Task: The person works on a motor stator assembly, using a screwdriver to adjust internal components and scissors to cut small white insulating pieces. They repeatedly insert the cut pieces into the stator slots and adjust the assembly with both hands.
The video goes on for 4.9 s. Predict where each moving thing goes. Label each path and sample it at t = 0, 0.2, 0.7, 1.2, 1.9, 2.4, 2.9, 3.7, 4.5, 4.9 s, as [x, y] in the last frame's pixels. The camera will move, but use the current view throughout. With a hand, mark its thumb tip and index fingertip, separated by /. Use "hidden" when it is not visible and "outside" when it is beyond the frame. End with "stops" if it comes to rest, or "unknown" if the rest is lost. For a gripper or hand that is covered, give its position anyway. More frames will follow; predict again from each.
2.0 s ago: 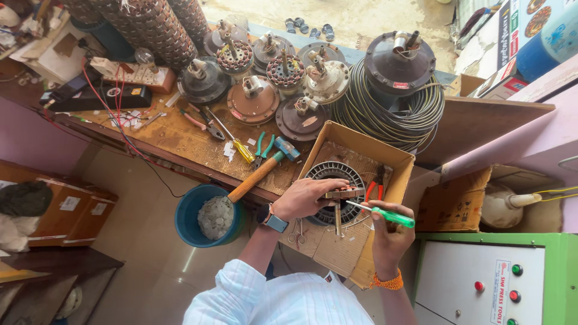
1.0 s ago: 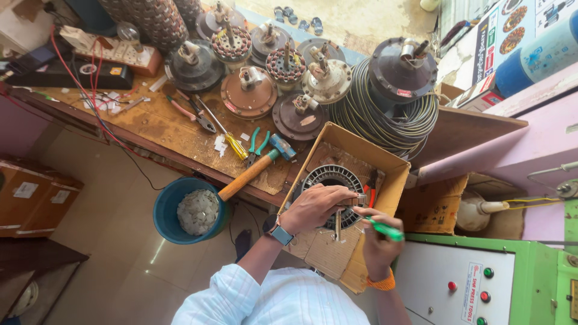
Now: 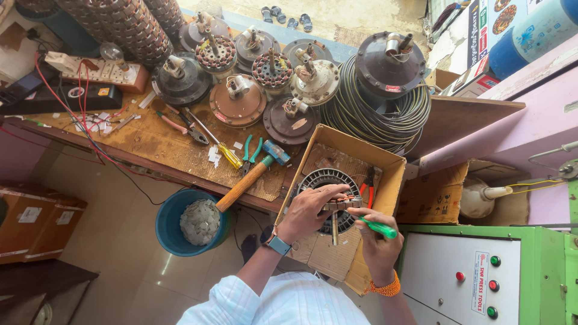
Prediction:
green-handled screwdriver: [375, 227] [370, 225] [352, 248] [378, 200] [338, 162] stops
left hand: [337, 211]/[347, 185] [332, 209]/[348, 189] [326, 210]/[345, 195] [332, 218]/[342, 185] [332, 213]/[337, 196] [327, 221]/[332, 196] [294, 214]/[285, 198] [289, 219]/[279, 196] [283, 215]/[279, 196] [282, 215]/[278, 197]
right hand: [358, 219]/[366, 214] [354, 219]/[361, 218] [345, 233]/[354, 232] [371, 206]/[372, 204] [342, 211]/[341, 186] [349, 214]/[358, 187] [380, 224]/[391, 210] [349, 256]/[347, 254] [382, 225]/[373, 217] [337, 241]/[330, 239]

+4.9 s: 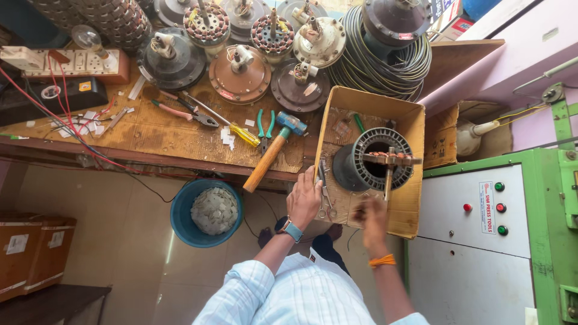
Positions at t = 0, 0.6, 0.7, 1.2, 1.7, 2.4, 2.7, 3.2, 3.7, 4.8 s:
steel scissors: [324, 190] [328, 178] [333, 181] [326, 191] [365, 238] [383, 221] [381, 225] [384, 227] [355, 207] [388, 226]
small white insulating piece: hidden [322, 185] [321, 183] [322, 184] [354, 220] [361, 220] [364, 196] hidden hidden [382, 203]
left hand: [321, 181]/[313, 166] [320, 180]/[311, 167] [320, 180]/[311, 167] [324, 185]/[314, 168] [353, 218]/[359, 211] [367, 222]/[367, 215] [370, 198]/[369, 194] [383, 171]/[383, 173] [350, 156]/[353, 158] [382, 195]/[381, 191]
right hand: [369, 199]/[361, 199] [333, 182]/[337, 172] [328, 186]/[337, 176] [327, 196]/[328, 184] [358, 219]/[352, 217] [361, 220]/[363, 220] [364, 229]/[364, 220] [390, 231]/[383, 208] [372, 232]/[376, 208] [395, 276]/[360, 245]

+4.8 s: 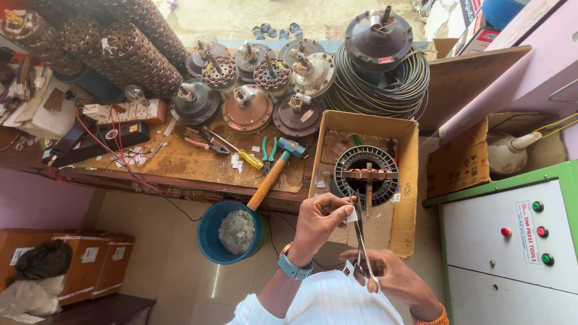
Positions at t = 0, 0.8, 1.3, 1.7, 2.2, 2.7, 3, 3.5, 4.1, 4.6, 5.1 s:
steel scissors: [361, 239] [361, 236] [390, 229] [393, 207] [394, 220] [397, 218] [389, 209] [352, 231] stops
small white insulating piece: [351, 215] [351, 210] [335, 200] [331, 229] [352, 237] [351, 229] [352, 222] [339, 205] [336, 202] stops
left hand: [349, 207]/[352, 205] [349, 203]/[350, 201] [336, 193]/[342, 190] [349, 232]/[349, 223] [353, 236]/[353, 229] [348, 232]/[357, 220] [350, 221]/[355, 209] [338, 198]/[338, 199] [334, 196]/[335, 197] [331, 194]/[332, 196] [329, 194]/[330, 197]
right hand: [362, 288]/[342, 260] [359, 279]/[347, 261] [375, 261]/[360, 245] [361, 231]/[360, 218] [358, 241]/[360, 233] [357, 233]/[360, 226] [360, 233]/[356, 221] [351, 270]/[339, 247] [354, 272]/[340, 256] [355, 268]/[346, 262] [353, 270]/[348, 264]

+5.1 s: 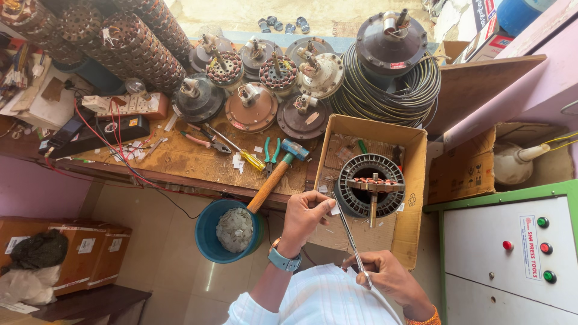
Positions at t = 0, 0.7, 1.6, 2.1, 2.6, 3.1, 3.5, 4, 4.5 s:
steel scissors: [351, 240] [420, 222] [352, 244] [348, 240] [348, 220] [327, 203] stops
small white insulating piece: [335, 209] [350, 216] [343, 210] [335, 206] [315, 202] [325, 225] [345, 234] [361, 233] hidden
left hand: [332, 201]/[333, 204] [348, 213]/[354, 200] [338, 208]/[340, 207] [330, 204]/[333, 205] [312, 203]/[314, 204] [320, 229]/[318, 229] [338, 242]/[338, 237] [359, 233]/[359, 233] [362, 230]/[359, 229]
right hand: [354, 280]/[349, 272] [372, 237]/[375, 217] [351, 290]/[344, 269] [350, 280]/[347, 272] [346, 239]/[356, 226] [332, 230]/[331, 214] [349, 234]/[347, 228] [366, 237]/[366, 230] [364, 227]/[360, 222]

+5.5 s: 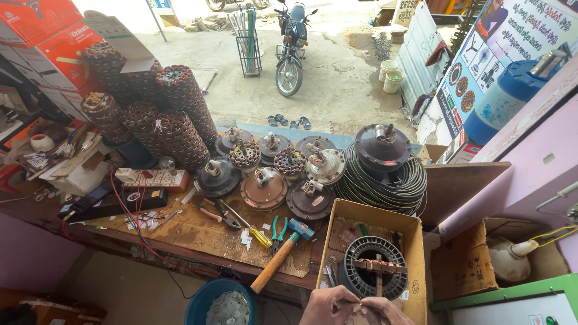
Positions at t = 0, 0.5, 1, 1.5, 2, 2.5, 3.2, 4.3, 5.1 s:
copper-wound stator with shaft: [379, 267] [379, 267] [379, 267] [379, 267] [379, 267] [393, 258] [388, 255] [387, 256] [384, 257]
small white insulating piece: hidden hidden hidden hidden outside [417, 297] [395, 260] [399, 255] [395, 257]
left hand: [358, 306]/[354, 300] [360, 306]/[355, 305] [362, 298]/[354, 298] [366, 301]/[362, 294] outside/[372, 320] [388, 280]/[397, 252] [393, 257]/[400, 240] [394, 258]/[400, 246] [390, 261]/[395, 249]
right hand: [364, 307]/[366, 300] [367, 309]/[368, 303] [361, 298]/[360, 295] [362, 304]/[362, 299] outside [420, 301]/[417, 293] [395, 267]/[398, 265] [403, 256]/[407, 256] [399, 262]/[401, 257]

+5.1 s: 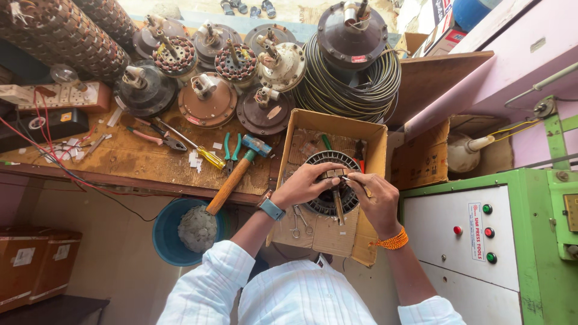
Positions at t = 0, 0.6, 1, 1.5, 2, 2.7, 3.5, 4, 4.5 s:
copper-wound stator with shaft: [334, 174] [346, 177] [353, 177] [351, 191] [343, 192] [343, 197] [344, 205] [352, 200] [333, 199]
left hand: [338, 181]/[346, 166] [343, 182]/[344, 171] [345, 183]/[345, 172] [338, 203]/[346, 185] [341, 203]/[332, 179] [342, 205]/[330, 185] [339, 203]/[329, 191] [344, 205]/[336, 186] [242, 216]/[255, 220]
right hand: [349, 181]/[350, 176] [354, 179]/[349, 175] [358, 185]/[348, 178] [346, 201]/[349, 194] [345, 203]/[344, 182] [345, 203]/[344, 185] [344, 199]/[347, 189] [379, 199]/[381, 180] [360, 158]/[356, 161]

